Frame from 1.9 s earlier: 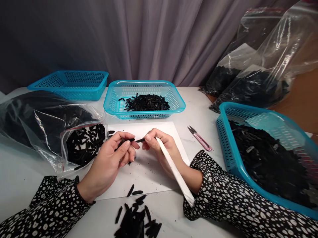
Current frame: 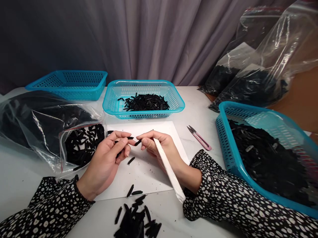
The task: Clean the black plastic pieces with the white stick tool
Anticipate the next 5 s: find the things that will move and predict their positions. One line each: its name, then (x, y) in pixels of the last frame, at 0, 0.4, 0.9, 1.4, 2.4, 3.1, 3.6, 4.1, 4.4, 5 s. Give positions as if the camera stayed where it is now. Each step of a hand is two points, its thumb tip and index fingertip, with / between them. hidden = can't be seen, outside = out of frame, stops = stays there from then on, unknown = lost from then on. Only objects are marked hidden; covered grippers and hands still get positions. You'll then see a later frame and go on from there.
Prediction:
white stick tool: (168, 168) (184, 147) (174, 161) (175, 165) (170, 176) (168, 174) (169, 174) (178, 158) (158, 172) (161, 173)
small black plastic piece: (130, 138) (134, 139) (136, 142) (137, 143) (136, 144) (135, 143) (135, 143) (143, 143) hidden hidden
left hand: (131, 135)/(130, 136) (134, 138)/(130, 140) (137, 141)/(135, 145) (136, 144)/(136, 146) (133, 146)/(137, 148) (131, 150)/(129, 164) (124, 135)/(121, 144) (135, 140)/(130, 141) (136, 138)/(130, 142) (123, 133)/(125, 139)
right hand: (140, 139)/(137, 139) (146, 132)/(144, 141) (139, 138)/(143, 149) (139, 140)/(142, 150) (137, 142)/(143, 153) (136, 143)/(145, 154) (137, 142)/(134, 141) (143, 137)/(142, 143) (132, 148)/(133, 144) (138, 143)/(136, 142)

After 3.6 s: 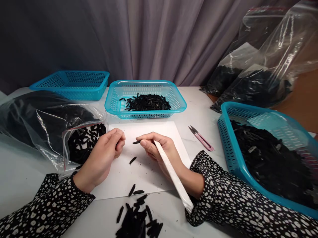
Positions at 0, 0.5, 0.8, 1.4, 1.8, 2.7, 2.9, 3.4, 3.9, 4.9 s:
white stick tool: (171, 173) (180, 157) (160, 171) (163, 172) (169, 169) (166, 210) (154, 177) (159, 169) (163, 175) (183, 182)
small black plastic piece: (133, 160) (133, 160) (133, 160) (133, 160) (133, 160) (133, 160) (133, 161) (141, 145) stops
small black plastic piece: (137, 142) (145, 143) hidden hidden hidden hidden hidden hidden hidden hidden
small black plastic piece: hidden hidden (134, 145) (137, 143) (140, 141) hidden hidden hidden hidden hidden
left hand: (126, 134)/(123, 143) (137, 139)/(132, 140) (138, 137)/(132, 141) (125, 133)/(127, 139) (135, 141)/(134, 132) (130, 133)/(130, 131) (128, 133)/(129, 128) (138, 138)/(136, 144) (140, 141)/(136, 151) (138, 147)/(137, 154)
right hand: (139, 141)/(136, 141) (145, 136)/(144, 143) (134, 147)/(135, 143) (140, 143)/(138, 142) (143, 139)/(142, 138) (136, 189)/(130, 190) (138, 160)/(133, 158) (146, 144)/(144, 146) (146, 146)/(143, 143) (150, 140)/(151, 147)

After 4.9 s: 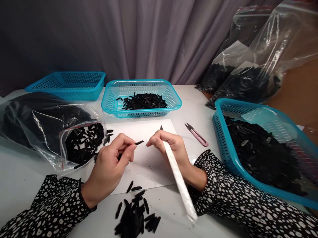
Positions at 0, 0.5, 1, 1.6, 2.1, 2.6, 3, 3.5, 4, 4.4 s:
white stick tool: (177, 176) (176, 175) (179, 175) (177, 180) (184, 169) (182, 171) (201, 149) (178, 168) (184, 168) (163, 201)
small black plastic piece: (139, 143) (144, 148) (138, 142) (142, 146) (143, 141) (142, 142) hidden hidden hidden hidden
small black plastic piece: hidden hidden hidden hidden (133, 140) (133, 139) (134, 140) (138, 145) (138, 145) hidden
left hand: (134, 145)/(134, 151) (138, 150)/(139, 156) (133, 142)/(131, 152) (138, 142)/(135, 151) (135, 138)/(139, 136) (134, 139)/(139, 135) (135, 141)/(140, 135) (137, 143)/(138, 131) (132, 144)/(134, 129) (133, 143)/(131, 124)
right hand: (146, 138)/(147, 145) (148, 134)/(150, 149) (147, 136)/(146, 146) (144, 141)/(144, 148) (147, 136)/(152, 148) (145, 137)/(146, 146) (152, 135)/(154, 146) (140, 141)/(135, 143) (140, 145)/(136, 147) (131, 200)/(128, 201)

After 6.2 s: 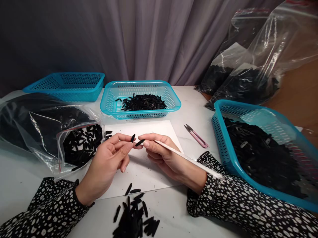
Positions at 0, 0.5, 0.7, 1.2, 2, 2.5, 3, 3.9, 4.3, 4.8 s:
white stick tool: (185, 157) (191, 142) (181, 157) (183, 159) (173, 160) (180, 166) (181, 166) (182, 157) (173, 162) (179, 167)
small black plastic piece: (133, 138) (135, 140) (140, 145) (142, 142) hidden hidden hidden hidden hidden hidden
small black plastic piece: hidden hidden hidden (123, 151) (138, 150) (139, 144) (139, 143) (139, 143) hidden hidden
small black plastic piece: hidden hidden hidden hidden hidden hidden hidden (119, 140) (134, 146) (137, 145)
left hand: (135, 140)/(133, 143) (138, 142)/(134, 151) (140, 149)/(136, 157) (133, 152)/(134, 137) (137, 145)/(132, 127) (123, 137)/(128, 130) (104, 144)/(117, 146) (123, 135)/(124, 132) (133, 141)/(133, 134) (131, 136)/(126, 136)
right hand: (142, 142)/(137, 140) (153, 130)/(152, 142) (144, 136)/(144, 147) (144, 138)/(140, 141) (139, 140)/(142, 152) (140, 141)/(137, 145) (141, 140)/(140, 145) (142, 141)/(140, 141) (139, 142)/(141, 151) (139, 141)/(144, 148)

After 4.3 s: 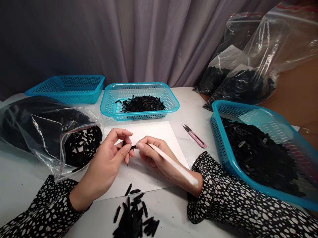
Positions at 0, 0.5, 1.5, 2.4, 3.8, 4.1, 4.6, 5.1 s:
white stick tool: (171, 163) (178, 167) (179, 162) (152, 124) (187, 210) (182, 227) (199, 213) (191, 213)
small black plastic piece: hidden hidden (128, 141) (130, 144) (138, 159) (137, 163) (139, 158) (136, 157)
left hand: (132, 142)/(132, 135) (130, 137)/(126, 137) (134, 141)/(132, 136) (133, 141)/(130, 143) (137, 153)/(135, 157) (140, 153)/(136, 160) (139, 155)/(136, 159) (136, 154)/(134, 158)
right hand: (138, 143)/(140, 152) (139, 142)/(143, 149) (140, 142)/(139, 141) (138, 100)/(143, 108) (147, 171)/(143, 174) (146, 177)/(139, 179) (155, 165)/(149, 172) (148, 170)/(145, 178)

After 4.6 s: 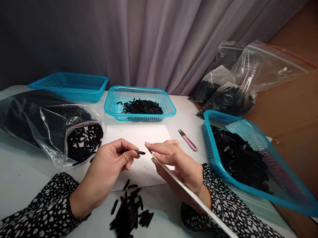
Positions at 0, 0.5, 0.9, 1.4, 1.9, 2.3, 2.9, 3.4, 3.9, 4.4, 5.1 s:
white stick tool: (191, 194) (184, 196) (183, 196) (174, 201) (178, 191) (181, 138) (156, 160) (163, 158) (165, 157) (166, 161) (169, 156)
small black plastic piece: hidden hidden hidden hidden hidden (129, 138) (135, 140) (138, 139) (139, 138) hidden hidden
small black plastic piece: hidden hidden hidden hidden hidden hidden hidden (131, 136) (134, 137) (136, 141) (138, 137)
left hand: (142, 150)/(138, 154) (138, 150)/(137, 153) (138, 149)/(137, 153) (140, 150)/(137, 155) (139, 148)/(136, 150) (132, 139)/(135, 133) (136, 139)/(133, 134) (135, 134)/(129, 136) (136, 137)/(130, 140) (137, 139)/(134, 142) (133, 137)/(126, 130)
right hand: (155, 158)/(151, 163) (149, 162)/(147, 169) (148, 164)/(146, 167) (150, 155)/(144, 162) (151, 150)/(143, 144) (151, 124)/(149, 129) (136, 139)/(137, 146) (139, 137)/(138, 137) (141, 136)/(140, 135) (138, 138)/(139, 145) (142, 136)/(140, 138)

